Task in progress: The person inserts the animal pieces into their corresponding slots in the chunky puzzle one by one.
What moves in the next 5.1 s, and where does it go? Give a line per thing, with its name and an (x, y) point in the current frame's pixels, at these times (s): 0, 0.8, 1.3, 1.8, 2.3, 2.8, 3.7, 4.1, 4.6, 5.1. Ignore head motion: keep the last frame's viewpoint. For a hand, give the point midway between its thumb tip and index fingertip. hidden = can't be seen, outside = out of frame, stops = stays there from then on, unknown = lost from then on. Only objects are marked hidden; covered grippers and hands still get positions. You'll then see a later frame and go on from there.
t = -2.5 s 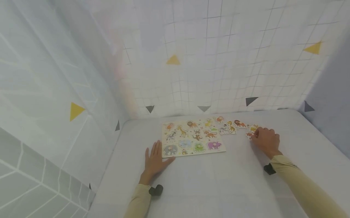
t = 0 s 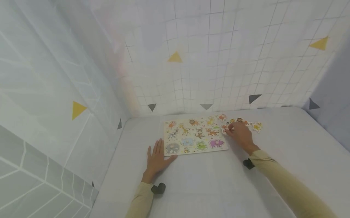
orange tiger puzzle piece: (227, 129) (212, 130) stops
right hand: (232, 131) (218, 130) (217, 132) (216, 132) (216, 132) (217, 131) (232, 127) stops

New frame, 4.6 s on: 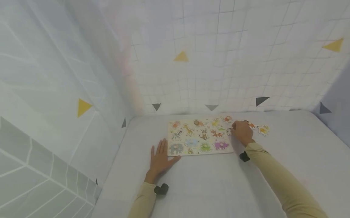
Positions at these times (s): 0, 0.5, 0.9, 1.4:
zebra puzzle piece: (230, 130) (230, 130) (229, 125) (218, 124)
right hand: (237, 128) (236, 127) (234, 122) (222, 123)

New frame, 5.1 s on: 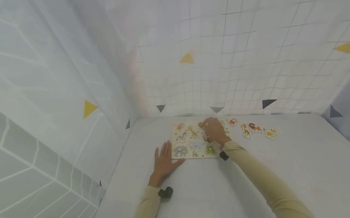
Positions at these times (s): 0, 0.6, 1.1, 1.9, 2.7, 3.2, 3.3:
pink flamingo puzzle piece: (232, 122) (232, 122) (231, 122) (232, 126) (232, 125) (219, 122) (216, 121)
right hand: (208, 126) (231, 124) (235, 125) (238, 125) (239, 124) (224, 121) (220, 120)

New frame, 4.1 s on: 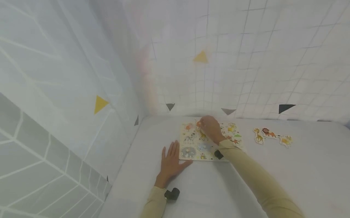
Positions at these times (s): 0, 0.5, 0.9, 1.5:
pink flamingo puzzle piece: (199, 124) (190, 123) (189, 126) (188, 127)
right hand: (204, 123) (195, 122) (193, 123) (192, 125)

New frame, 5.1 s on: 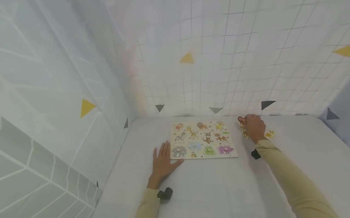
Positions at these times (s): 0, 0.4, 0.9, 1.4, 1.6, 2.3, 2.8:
lion puzzle piece: (242, 121) (225, 119) (206, 123) (202, 124) stops
right hand: (248, 121) (230, 119) (211, 122) (207, 124) (207, 123) (205, 125) (204, 125)

